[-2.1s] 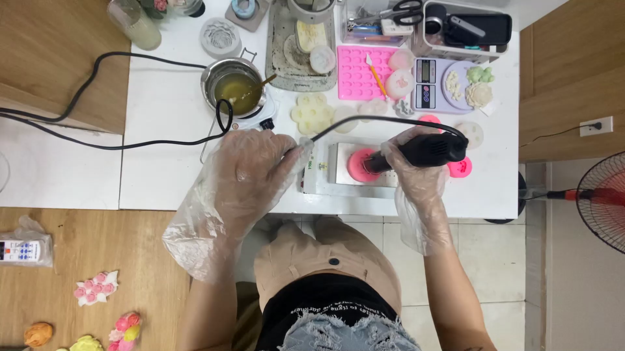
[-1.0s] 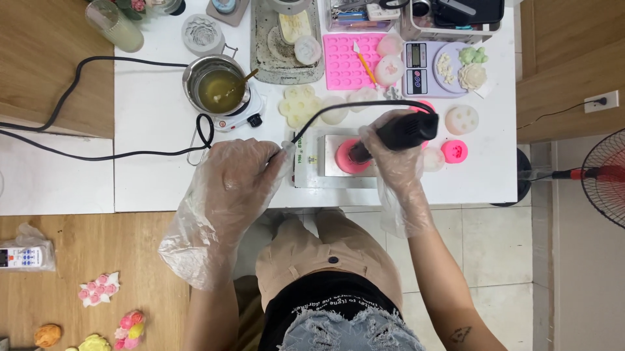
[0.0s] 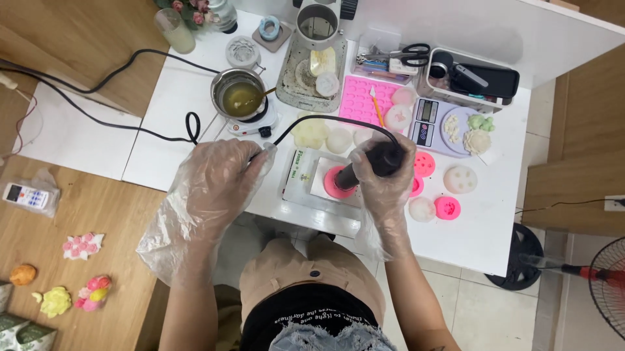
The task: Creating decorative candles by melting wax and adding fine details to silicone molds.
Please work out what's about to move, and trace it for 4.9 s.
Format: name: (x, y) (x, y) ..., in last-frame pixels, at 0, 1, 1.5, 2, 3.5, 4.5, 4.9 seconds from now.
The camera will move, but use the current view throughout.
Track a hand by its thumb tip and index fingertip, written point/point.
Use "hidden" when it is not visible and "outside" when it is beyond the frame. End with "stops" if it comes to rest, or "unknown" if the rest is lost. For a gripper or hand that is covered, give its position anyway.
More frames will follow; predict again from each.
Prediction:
black heat gun with red nozzle: (371, 166) (369, 154) (174, 166) (102, 147) (143, 129) stops
steel melting pot with wire handle: (238, 95) (238, 95) (238, 95) (238, 95) (238, 95) (243, 112) (262, 126)
small gold spoon: (260, 97) (260, 97) (260, 97) (260, 97) (230, 83) (242, 92) (284, 117)
left hand: (270, 158)/(256, 155) (258, 160)/(246, 156) (179, 206)/(163, 129) (9, 146)/(68, 130) (176, 136)/(190, 126) (217, 146)/(218, 169) (233, 172)/(233, 194)
right hand: (355, 155)/(383, 138) (385, 129)/(398, 122) (134, 237)/(120, 172) (115, 202)/(69, 182) (229, 71)/(235, 84) (247, 80)/(253, 93) (297, 98)/(295, 112)

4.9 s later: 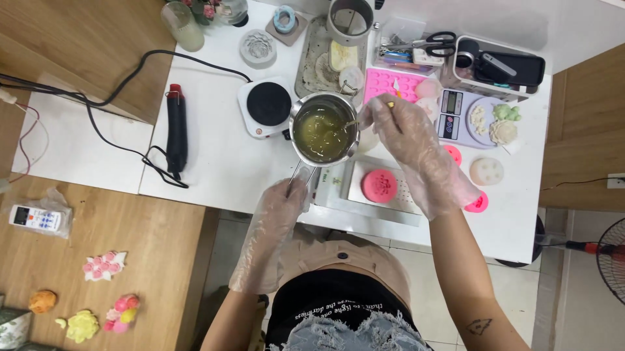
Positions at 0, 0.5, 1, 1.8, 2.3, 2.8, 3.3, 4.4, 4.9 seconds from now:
steel melting pot with wire handle: (324, 130) (370, 157) (368, 161) (379, 160) (381, 159) (381, 156) (337, 143) (291, 120) (292, 121)
small gold spoon: (355, 121) (411, 138) (405, 145) (411, 159) (411, 163) (406, 162) (375, 141) (284, 122) (287, 122)
left hand: (303, 177)/(302, 199) (359, 208)/(347, 227) (355, 210)/(341, 225) (365, 208)/(350, 226) (368, 207)/(356, 227) (368, 208)/(354, 226) (332, 192)/(329, 212) (278, 166)/(277, 174) (278, 164)/(275, 177)
right hand: (373, 102)/(364, 115) (441, 134)/(423, 141) (432, 142)/(415, 146) (440, 147)/(424, 158) (434, 147)/(422, 162) (449, 147)/(432, 158) (409, 125)/(393, 136) (289, 119)/(287, 125) (305, 114)/(298, 122)

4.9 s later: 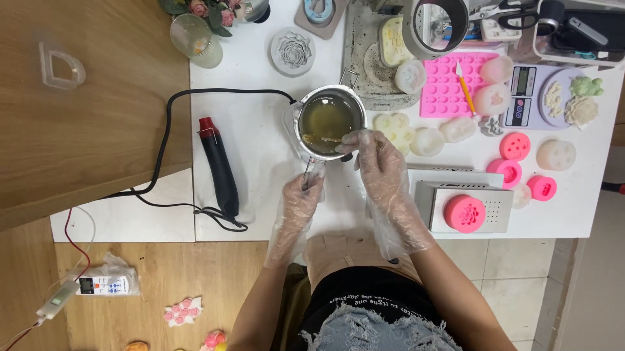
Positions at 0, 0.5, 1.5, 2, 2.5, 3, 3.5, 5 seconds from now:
small gold spoon: (337, 141) (336, 140) (343, 138) (340, 134) (340, 134) (344, 133) (351, 128) (340, 127)
left hand: (321, 177)/(319, 190) (323, 176)/(319, 189) (327, 173)/(328, 178) (319, 161)/(303, 146) (315, 138)/(303, 135) (310, 140)/(305, 131) (287, 127)/(284, 131) (305, 126)/(305, 134)
right hand: (364, 135)/(351, 139) (361, 133)/(347, 139) (378, 135)/(361, 140) (376, 131)/(360, 137) (378, 127)/(361, 135) (381, 125)/(364, 135) (383, 119)/(367, 128) (379, 118)/(361, 130)

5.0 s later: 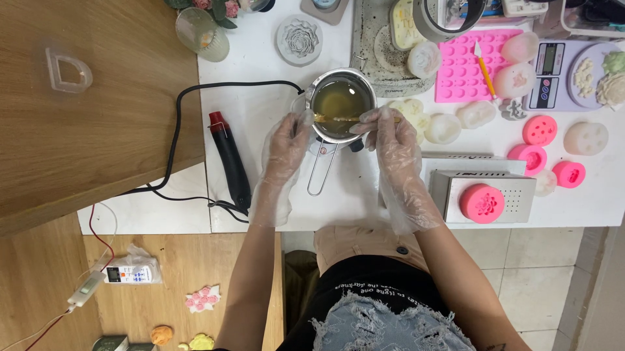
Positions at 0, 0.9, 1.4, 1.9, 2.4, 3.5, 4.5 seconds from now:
small gold spoon: (346, 119) (347, 111) (337, 118) (335, 115) (416, 114) (535, 74) (364, 111)
left hand: (309, 118)/(310, 126) (288, 123)/(287, 127) (300, 117)/(302, 128) (295, 116)/(298, 124) (357, 102)/(363, 122) (449, 74)/(430, 95) (337, 132)/(336, 154)
right hand: (386, 108)/(368, 120) (377, 98)/(361, 109) (373, 103)/(357, 117) (375, 102)/(356, 114) (477, 111)/(444, 119) (578, 70)/(547, 81) (380, 91)/(372, 98)

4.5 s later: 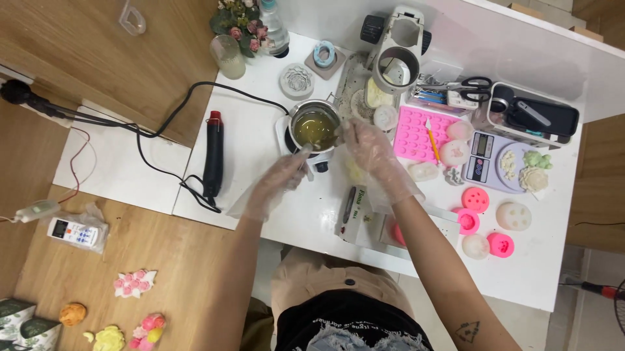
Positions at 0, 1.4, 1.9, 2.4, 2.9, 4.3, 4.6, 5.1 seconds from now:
steel melting pot with wire handle: (315, 127) (395, 196) (397, 198) (385, 188) (386, 183) (404, 204) stops
small gold spoon: (330, 139) (436, 183) (433, 188) (420, 184) (410, 173) (432, 186) stops
left hand: (307, 149)/(304, 172) (391, 248)/(373, 259) (395, 246)/(379, 262) (386, 240)/(374, 249) (385, 233)/(362, 248) (398, 252)/(381, 269) stops
right hand: (342, 125)/(338, 134) (468, 171)/(447, 177) (460, 176)/(442, 183) (443, 176)/(428, 178) (440, 161)/(418, 162) (461, 171)/(437, 173) (459, 171)/(436, 176) (454, 171)/(434, 176)

